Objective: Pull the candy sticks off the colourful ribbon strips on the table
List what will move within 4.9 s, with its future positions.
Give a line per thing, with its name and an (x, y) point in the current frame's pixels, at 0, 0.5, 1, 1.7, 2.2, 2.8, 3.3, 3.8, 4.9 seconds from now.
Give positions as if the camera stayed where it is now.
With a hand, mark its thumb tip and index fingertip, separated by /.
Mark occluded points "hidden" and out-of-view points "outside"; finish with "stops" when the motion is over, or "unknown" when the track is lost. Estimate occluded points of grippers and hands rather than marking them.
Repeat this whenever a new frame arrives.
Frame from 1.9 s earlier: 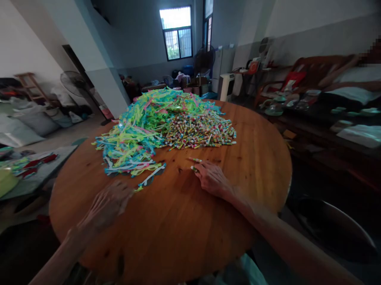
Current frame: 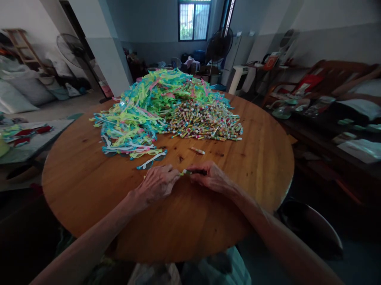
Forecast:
yellow-green ribbon strip: (166, 176) (152, 190) hidden hidden hidden hidden hidden hidden hidden
blue and white ribbon strip: (151, 161) (151, 161) (151, 161) (166, 171) (168, 171) (171, 172) (160, 170) (162, 171) (167, 171)
candy stick: (197, 150) (197, 150) (196, 153) (198, 163) (199, 162) (201, 160) (196, 167) (193, 169) (192, 170)
left hand: (175, 177)/(174, 180) (165, 187)/(166, 196) (73, 200)/(78, 195) (165, 179)/(173, 176) unknown

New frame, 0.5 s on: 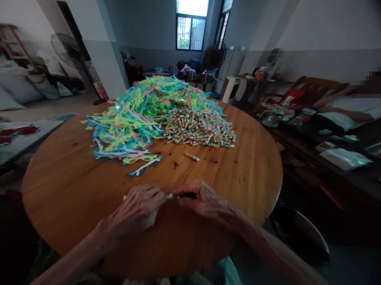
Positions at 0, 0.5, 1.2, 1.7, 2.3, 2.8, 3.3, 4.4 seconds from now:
blue and white ribbon strip: (145, 166) (145, 166) (164, 177) (166, 177) (168, 178) (158, 176) (160, 177) (165, 178)
candy stick: (192, 157) (194, 159) (195, 170) (197, 168) (199, 167) (194, 174) (191, 176) (190, 177)
left hand: (162, 194)/(163, 204) (64, 207)/(69, 201) (162, 186)/(170, 182) unknown

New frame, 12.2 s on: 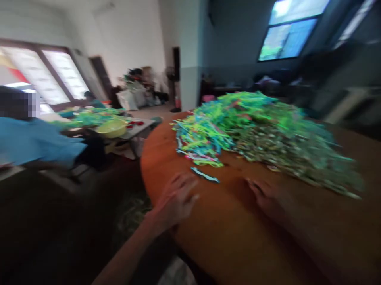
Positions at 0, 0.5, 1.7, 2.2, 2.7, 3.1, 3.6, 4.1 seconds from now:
blue and white ribbon strip: (205, 175) (216, 179) (222, 190) (227, 186) (233, 182) (242, 187) (244, 190) (244, 190)
candy stick: (251, 184) (252, 188) (252, 187) (255, 188) (257, 189) (265, 189) stops
left hand: (200, 196)/(204, 184) (216, 183)/(219, 180) (221, 192)/(219, 192) (233, 201)/(227, 203) (232, 192)/(235, 194) (246, 190)/(241, 193) (244, 191)/(241, 195) (240, 191)/(237, 195)
right hand: (249, 184)/(245, 182) (250, 189)/(244, 187) (250, 188)/(243, 191) unknown

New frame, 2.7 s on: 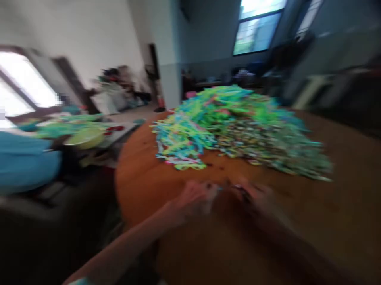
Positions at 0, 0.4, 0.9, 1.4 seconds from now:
blue and white ribbon strip: (213, 187) (223, 191) (225, 193) (225, 193)
left hand: (213, 198)/(217, 199) (227, 194)/(223, 197) (226, 195)/(223, 199) (222, 195)/(219, 199)
right hand: (225, 177)/(219, 190) (241, 184)/(241, 192) (237, 186)/(235, 195) (236, 188)/(237, 200)

